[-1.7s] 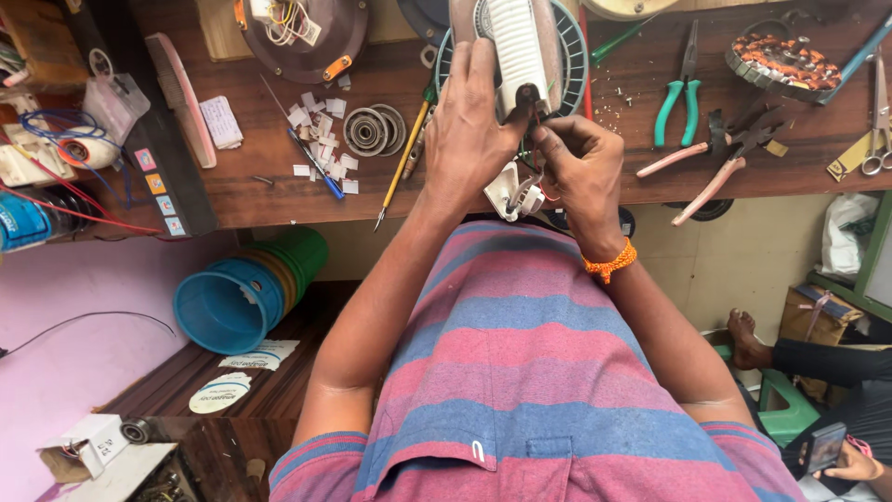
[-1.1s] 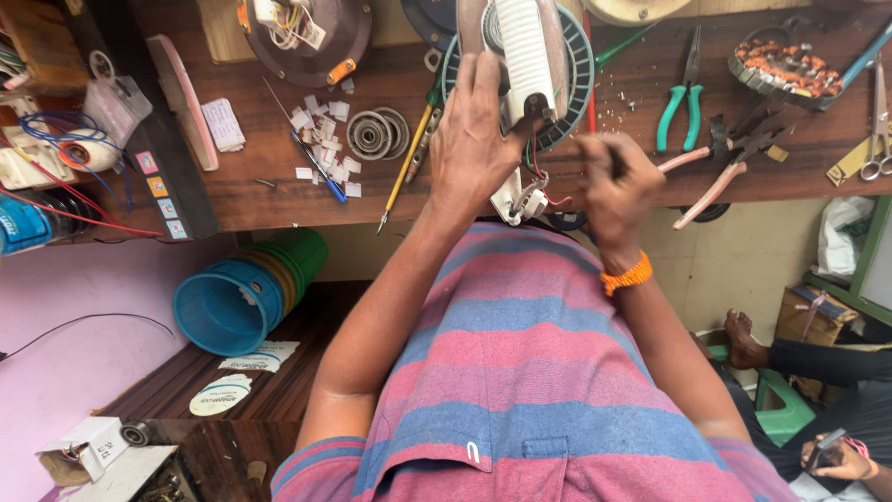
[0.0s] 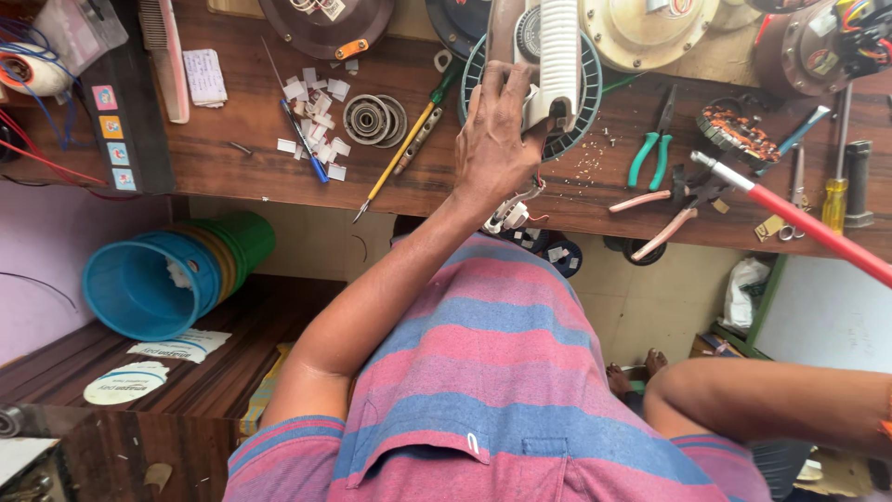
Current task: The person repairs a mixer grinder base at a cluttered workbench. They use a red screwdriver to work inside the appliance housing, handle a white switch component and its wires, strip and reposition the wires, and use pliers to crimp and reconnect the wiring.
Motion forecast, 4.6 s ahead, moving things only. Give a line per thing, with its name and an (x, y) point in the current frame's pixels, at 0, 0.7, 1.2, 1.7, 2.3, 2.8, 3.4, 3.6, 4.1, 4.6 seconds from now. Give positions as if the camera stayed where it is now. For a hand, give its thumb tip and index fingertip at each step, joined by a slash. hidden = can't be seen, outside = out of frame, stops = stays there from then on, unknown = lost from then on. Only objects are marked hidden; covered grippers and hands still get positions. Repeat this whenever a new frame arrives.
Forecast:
long red screwdriver: (653, 154) (766, 125) (729, 107) (726, 91) (699, 79) (722, 83) (691, 84) (645, 104) (759, 99) (703, 113)
left hand: (548, 122)/(534, 71) (560, 123)/(546, 75) (560, 120)/(551, 72) (558, 119)/(547, 75) (568, 109)/(547, 71) (565, 109)/(548, 67) (572, 103)/(540, 72) (566, 106)/(538, 74) (563, 109)/(538, 74) (572, 108)/(544, 75)

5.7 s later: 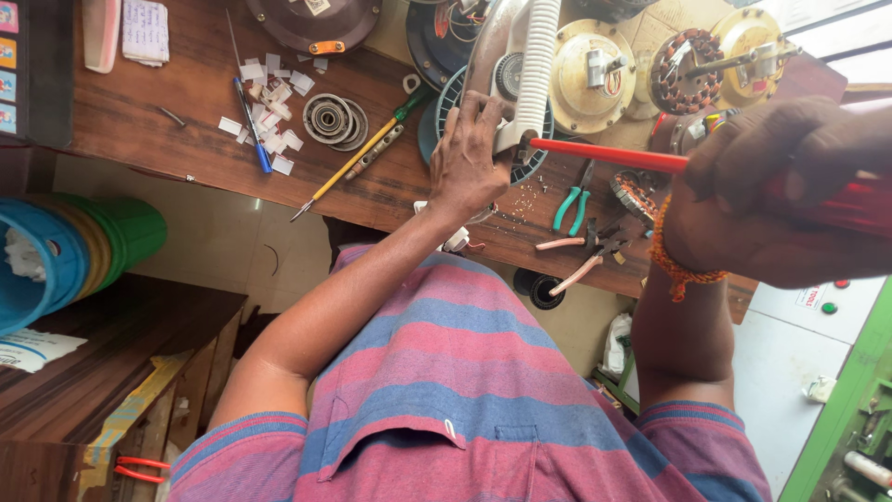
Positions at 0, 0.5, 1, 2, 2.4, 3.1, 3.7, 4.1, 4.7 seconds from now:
long red screwdriver: (662, 163) (649, 162) (679, 37) (677, 109) (670, 112) (659, 117) (642, 131) (664, 152) hidden
left hand: (525, 149)/(509, 116) (521, 148)/(508, 114) (463, 159)/(459, 112) (490, 148)/(469, 104) (475, 144)/(470, 101) (487, 135)/(471, 105) (500, 131)/(481, 102) (495, 134)/(483, 104) (500, 155)/(496, 118)
right hand: outside/(802, 186) (880, 249)/(768, 207) (653, 129)/(744, 63) (645, 202)/(646, 141) (649, 192)/(664, 111) (631, 171)/(666, 101) (643, 176)/(644, 100) (645, 183)/(654, 97) unknown

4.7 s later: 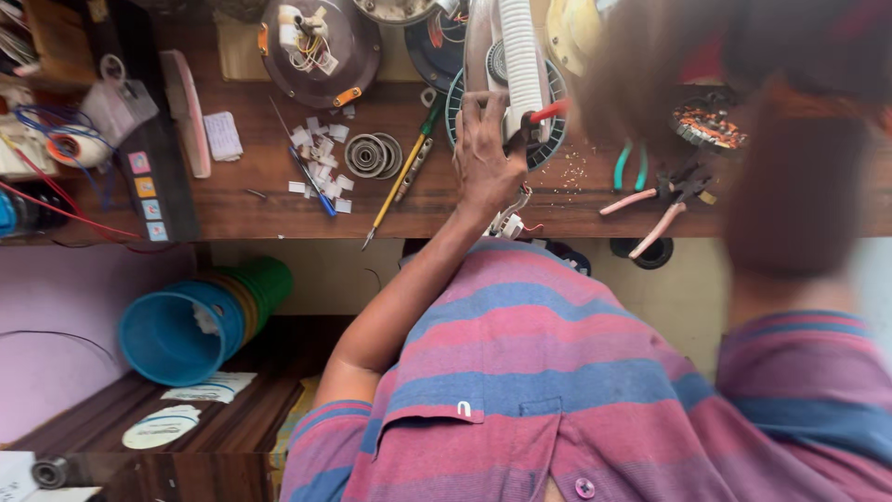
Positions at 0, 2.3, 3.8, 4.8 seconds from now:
long red screwdriver: hidden hidden (719, 103) (632, 117)
left hand: (524, 131)/(508, 98) (521, 166)/(505, 158) (509, 172)/(510, 169) (512, 168)/(513, 165)

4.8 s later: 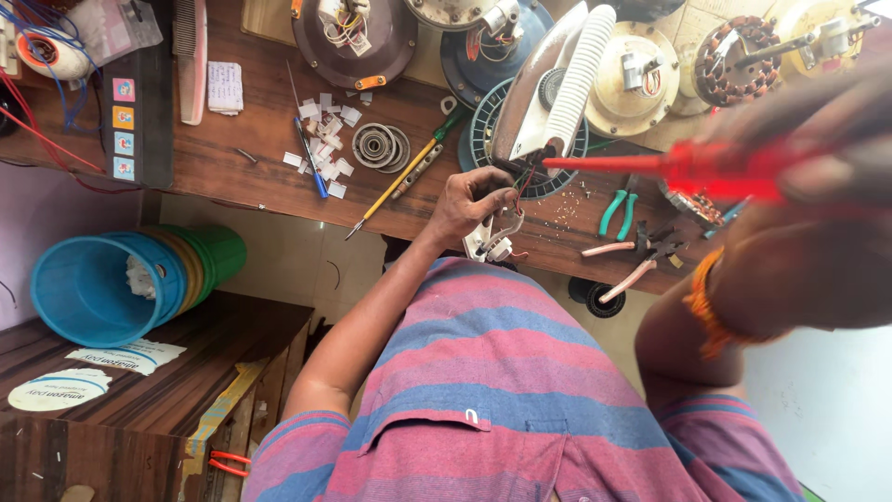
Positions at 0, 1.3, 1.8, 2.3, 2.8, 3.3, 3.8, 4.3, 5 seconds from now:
long red screwdriver: (683, 167) (682, 154) (767, 305) (636, 261) (611, 233) (632, 237) stops
short green wire: (513, 181) (447, 189) (427, 225) (456, 247) (483, 249) (516, 252) (538, 263) (536, 276) (586, 351)
left hand: (513, 193)/(514, 191) (420, 180)/(426, 177) (409, 207)/(410, 203) (435, 240)/(435, 236) (470, 245)/(472, 247) (514, 259)/(517, 250) (531, 275)/(531, 260) (522, 283)/(521, 277) (586, 389)/(592, 388)
right hand: (798, 203)/(780, 200) (798, 254)/(766, 217) (808, 412)/(790, 379) (631, 343)/(625, 323) (607, 299)/(602, 272) (596, 263)/(593, 249) (556, 261)/(546, 256) (673, 275)/(664, 286) (680, 331)/(665, 324)

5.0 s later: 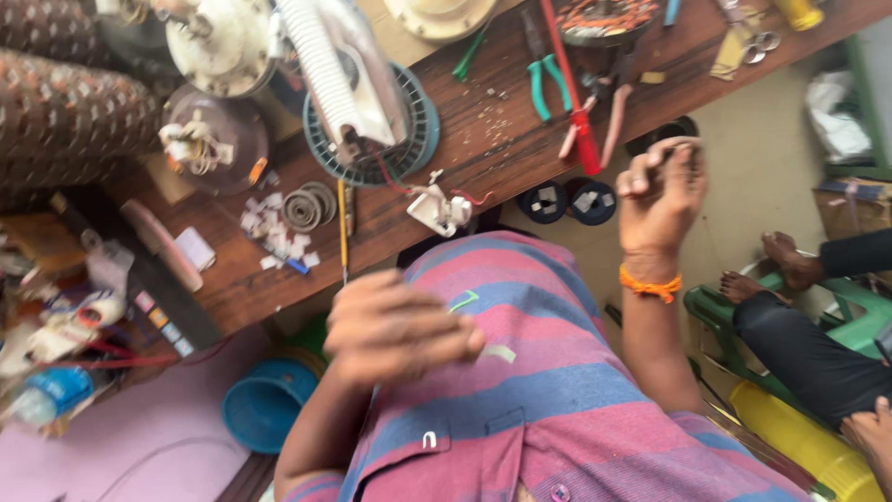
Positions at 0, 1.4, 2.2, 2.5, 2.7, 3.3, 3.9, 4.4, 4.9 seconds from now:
short green wire: (463, 301) (441, 216) hidden hidden hidden hidden hidden (436, 157) hidden
left hand: (487, 336)/(485, 336) (445, 213)/(451, 203) (384, 233)/(382, 216) (341, 249)/(319, 227) (376, 236)/(368, 223) (388, 204)/(382, 200) (435, 183)/(438, 175) (426, 184)/(423, 164) (396, 196)/(397, 181)
right hand: (689, 150)/(670, 153) (447, 229)/(456, 187) (620, 197)/(619, 191) (584, 224)/(576, 221) (573, 211)/(564, 207) (535, 171)/(524, 170) (417, 157)/(418, 150) (441, 171)/(442, 164) (423, 191)/(420, 177)

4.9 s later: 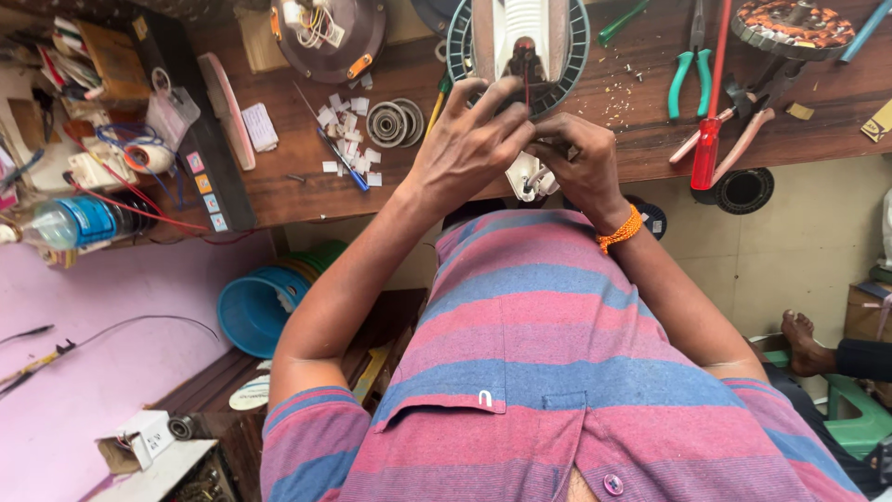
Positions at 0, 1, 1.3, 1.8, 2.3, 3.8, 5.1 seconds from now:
teal-handled pliers: (693, 64) (693, 64) (693, 64) (693, 64) (693, 64) (665, 83) (562, 194)
white plastic switch component: (530, 177) (520, 138) (523, 139) (523, 136) (518, 130) (525, 159) (525, 159)
short green wire: hidden hidden hidden (526, 167) (517, 162) (515, 150) (517, 151)
left hand: (512, 139)/(521, 123) (501, 154)/(495, 153) (498, 168)/(504, 170) (504, 189)/(504, 184) (499, 181)/(493, 182) (498, 163)/(507, 166) (508, 164)/(508, 155)
right hand: (527, 146)/(531, 131) (528, 150)/(524, 139) (539, 165)/(538, 152) (546, 171)/(533, 164) (553, 150)/(542, 145) (668, 89)/(693, 60) (580, 231)/(543, 196)

